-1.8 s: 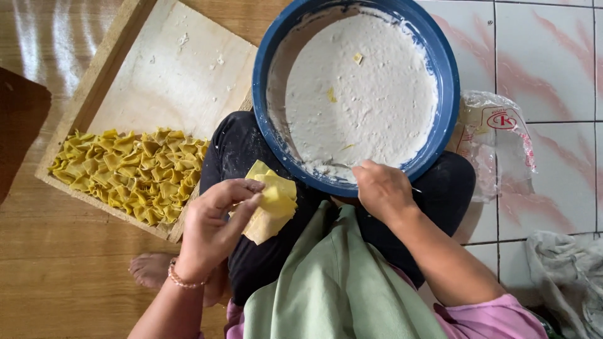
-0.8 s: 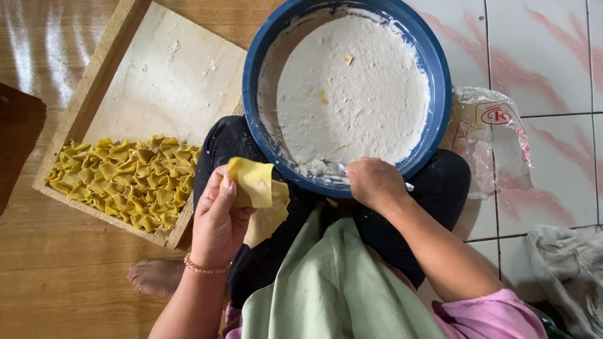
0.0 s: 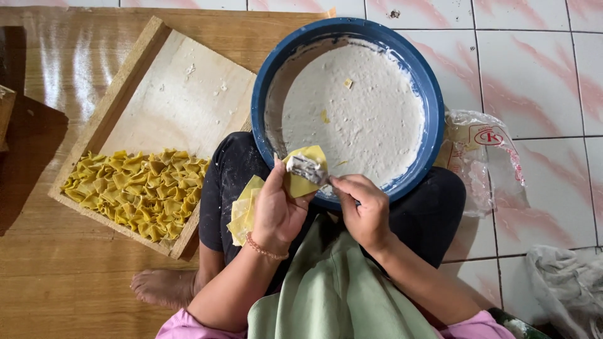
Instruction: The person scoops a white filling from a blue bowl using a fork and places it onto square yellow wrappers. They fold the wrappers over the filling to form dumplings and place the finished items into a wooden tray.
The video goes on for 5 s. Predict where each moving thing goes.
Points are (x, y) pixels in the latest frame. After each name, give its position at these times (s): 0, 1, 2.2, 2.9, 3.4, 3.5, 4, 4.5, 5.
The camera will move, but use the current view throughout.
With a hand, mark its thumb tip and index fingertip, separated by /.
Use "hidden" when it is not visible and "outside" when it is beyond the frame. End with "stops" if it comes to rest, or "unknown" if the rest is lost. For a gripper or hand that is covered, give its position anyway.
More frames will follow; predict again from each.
metal fork: (327, 179) (368, 175) (371, 188) (368, 175) (343, 173) (339, 176) (335, 178) (334, 176) (352, 183)
yellow dumpling wrapper: (305, 171) (326, 185) (328, 195) (341, 198) (188, 149) (178, 151) hidden hidden hidden
left hand: (281, 161)/(298, 157) (313, 184)/(325, 178) (321, 191)/(320, 190) (338, 202)/(347, 197) (192, 153)/(190, 150) (183, 151)/(178, 150) (209, 156)/(208, 155) (202, 160)/(204, 151) (266, 198)/(261, 188)
right hand: (335, 184)/(330, 178) (344, 180)/(346, 179) (335, 196)/(348, 182) (345, 193)/(344, 163) (337, 179)/(344, 158) (333, 179)/(339, 159) (329, 179)/(334, 163) (334, 176)/(334, 168) (358, 184)/(351, 176)

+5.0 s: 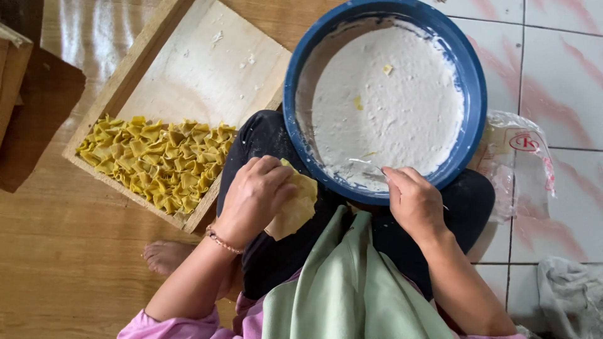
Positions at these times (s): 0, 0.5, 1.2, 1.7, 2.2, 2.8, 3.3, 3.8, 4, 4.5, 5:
metal fork: (383, 178) (304, 180) (312, 173) (298, 185) (301, 187) (311, 177) (295, 186) (307, 175) (313, 164) (376, 173) (376, 180)
yellow dumpling wrapper: (294, 186) (278, 198) (260, 198) (274, 202) (277, 200) (241, 195) (274, 201) (231, 198) (214, 186) (291, 172) (292, 173)
left hand: (297, 185)/(292, 175) (278, 196)/(276, 193) (233, 197)/(237, 198) (276, 197)/(278, 203) (274, 188)/(278, 198) (209, 196)/(213, 198) (272, 192)/(274, 200) (199, 187)/(211, 191) (177, 185)/(193, 169) (268, 167)/(282, 143) (272, 166)/(290, 154)
right hand: (390, 179)/(383, 170) (285, 204)/(290, 196) (300, 180)/(304, 198) (279, 204)/(285, 193) (281, 203)/(285, 194) (298, 181)/(300, 195) (274, 207)/(285, 196) (297, 183)/(302, 191) (315, 180)/(310, 177) (380, 178)/(372, 176) (374, 179)/(372, 184)

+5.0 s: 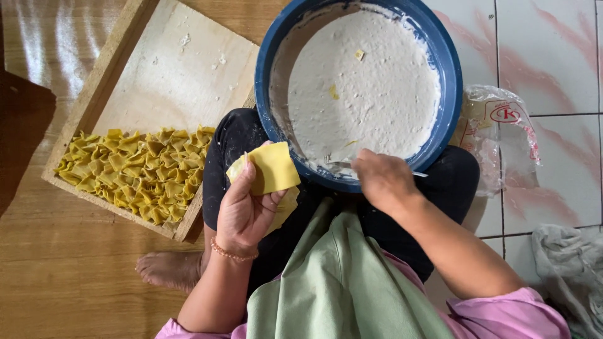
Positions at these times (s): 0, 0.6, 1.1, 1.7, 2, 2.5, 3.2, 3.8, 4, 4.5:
metal fork: (360, 167) (365, 174) (341, 162) (357, 162) (334, 168) (367, 163) (376, 194) (385, 165) (382, 158) (368, 150)
yellow dumpling wrapper: (271, 169) (275, 169) (303, 160) (282, 149) (299, 159) (323, 169) (343, 187) (332, 177) (349, 178) (340, 178)
left hand: (250, 164)/(268, 149) (254, 167)/(267, 158) (282, 153)/(296, 146) (257, 147)/(276, 138) (273, 152)/(292, 134) (297, 160)/(316, 151) (342, 187)/(338, 178) (323, 173)/(325, 173) (337, 181)/(339, 171) (337, 182)/(353, 176)
right hand: (358, 166)/(357, 171) (365, 170)/(377, 182) (345, 169)/(339, 165) (361, 170)/(356, 170) (340, 172)/(334, 170) (343, 167)/(343, 162) (345, 186)/(359, 178) (355, 182)/(358, 166) (359, 175)/(357, 155) (346, 164)/(345, 142)

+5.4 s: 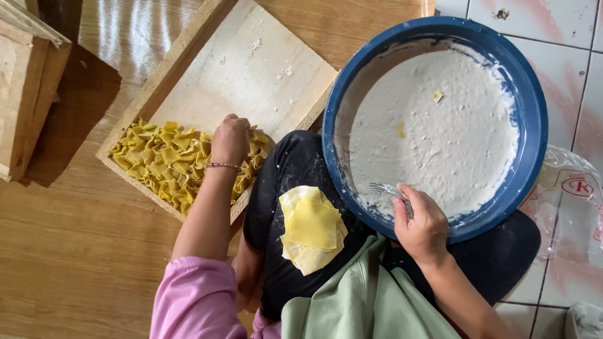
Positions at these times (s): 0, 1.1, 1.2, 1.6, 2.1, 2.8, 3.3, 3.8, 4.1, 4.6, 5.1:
metal fork: (403, 197) (409, 219) (409, 218) (399, 216) (404, 219) (466, 236) (483, 252) (485, 243) (476, 232) (471, 233) (403, 206)
yellow dumpling wrapper: (312, 222) (316, 214) (314, 215) (294, 200) (363, 184) (391, 213) (404, 220) (396, 211) (402, 219) (394, 223) (226, 122)
left hand: (244, 136)/(248, 135) (331, 243)/(331, 237) (326, 241)/(326, 237) (282, 199)/(293, 201) (349, 181)/(367, 175) (395, 227)/(419, 209) (418, 242)/(420, 232) (407, 230)/(404, 227) (415, 247)/(420, 224) (411, 249)/(418, 249) (229, 125)/(226, 123)
right hand: (394, 195)/(399, 186) (408, 217)/(420, 238) (409, 214)/(421, 231) (406, 218)/(398, 213) (409, 223)/(407, 220) (424, 231)/(426, 230) (421, 247)/(435, 232) (435, 238)/(446, 218) (438, 234)/(444, 209) (433, 231)/(431, 217) (400, 204)/(405, 191)

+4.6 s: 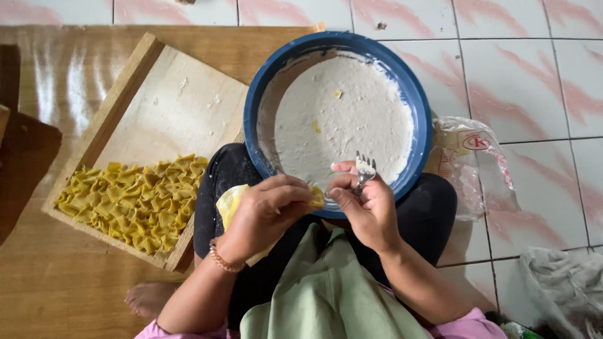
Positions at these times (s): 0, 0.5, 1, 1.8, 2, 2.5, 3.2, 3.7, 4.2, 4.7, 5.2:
metal fork: (361, 182) (328, 186) (332, 190) (343, 185) (331, 181) (335, 190) (331, 195) (319, 189) (331, 187) (367, 201) (359, 220)
yellow dumpling wrapper: (315, 198) (167, 154) (178, 157) hidden hidden hidden hidden hidden hidden hidden hidden
yellow dumpling wrapper: (234, 204) (234, 204) (234, 204) (251, 207) (252, 209) (216, 205) (266, 186) (277, 179) (300, 197) (319, 203) (316, 209)
left hand: (310, 203)/(314, 201) (169, 155)/(166, 153) (173, 161)/(176, 160) (266, 230)/(267, 227) (266, 230)/(266, 226) (205, 198)/(215, 203) (246, 176)/(261, 169) (251, 174)/(268, 164) (284, 179)/(309, 174) (311, 205)/(312, 195) (312, 209)/(309, 201)
right hand: (332, 188)/(330, 179) (326, 186)/(326, 172) (332, 187)/(325, 176) (353, 188)/(345, 183) (337, 184)/(328, 179) (339, 190)/(336, 198) (337, 203)/(331, 196) (331, 198)/(327, 199) (318, 190)/(316, 184) (330, 201)/(334, 198) (320, 210)/(332, 194)

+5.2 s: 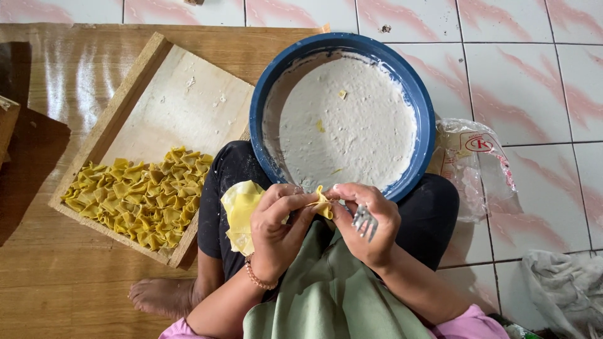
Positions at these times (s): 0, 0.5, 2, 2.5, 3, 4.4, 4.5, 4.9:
metal fork: (363, 215) (366, 179) (333, 183) (332, 182) (337, 182) (346, 180) (341, 174) (353, 189)
yellow dumpling wrapper: (242, 213) (242, 213) (242, 213) (242, 213) (257, 207) (299, 168) (313, 167) (301, 164)
left hand: (317, 204)/(314, 196) (315, 205)/(315, 184) (163, 160)/(164, 162) (157, 160)/(158, 151) (272, 229)/(271, 227) (282, 164)/(290, 157) (294, 161)/(303, 156) (281, 159)/(292, 152)
right hand: (325, 205)/(337, 189) (337, 194)/(341, 170) (328, 184)/(328, 170) (331, 183)/(329, 173) (346, 189)/(337, 184) (351, 188)/(347, 182) (346, 183)/(342, 177) (357, 192)/(351, 190)

